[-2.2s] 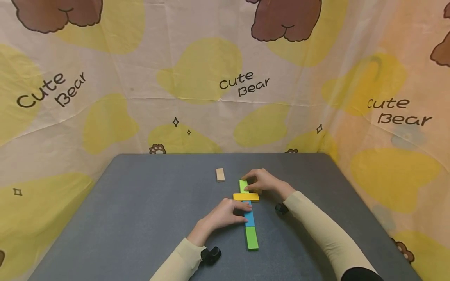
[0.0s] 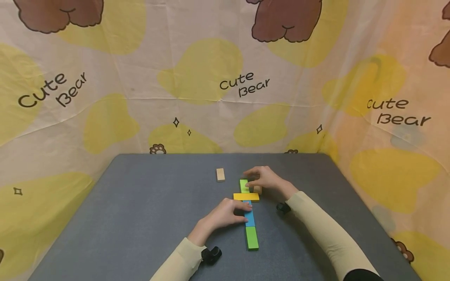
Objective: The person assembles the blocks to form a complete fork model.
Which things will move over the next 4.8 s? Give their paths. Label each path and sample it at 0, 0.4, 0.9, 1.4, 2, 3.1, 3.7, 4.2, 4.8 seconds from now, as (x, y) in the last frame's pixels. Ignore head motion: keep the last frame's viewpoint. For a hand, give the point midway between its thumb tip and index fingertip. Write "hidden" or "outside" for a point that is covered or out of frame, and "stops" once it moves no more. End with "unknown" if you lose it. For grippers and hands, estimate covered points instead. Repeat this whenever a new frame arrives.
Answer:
right hand: (242, 181) (250, 183) (252, 189) (253, 190) stops

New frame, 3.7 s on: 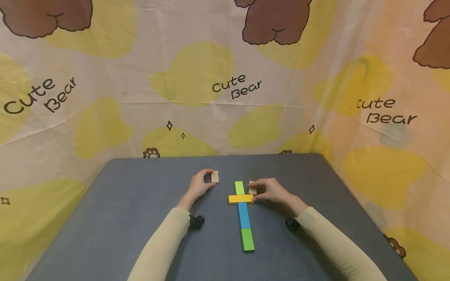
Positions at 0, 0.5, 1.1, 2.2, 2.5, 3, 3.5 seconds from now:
small plain wooden block: (214, 176) (215, 177) (218, 179) (226, 187) stops
left hand: (212, 177) (212, 177) (215, 180) (223, 188) stops

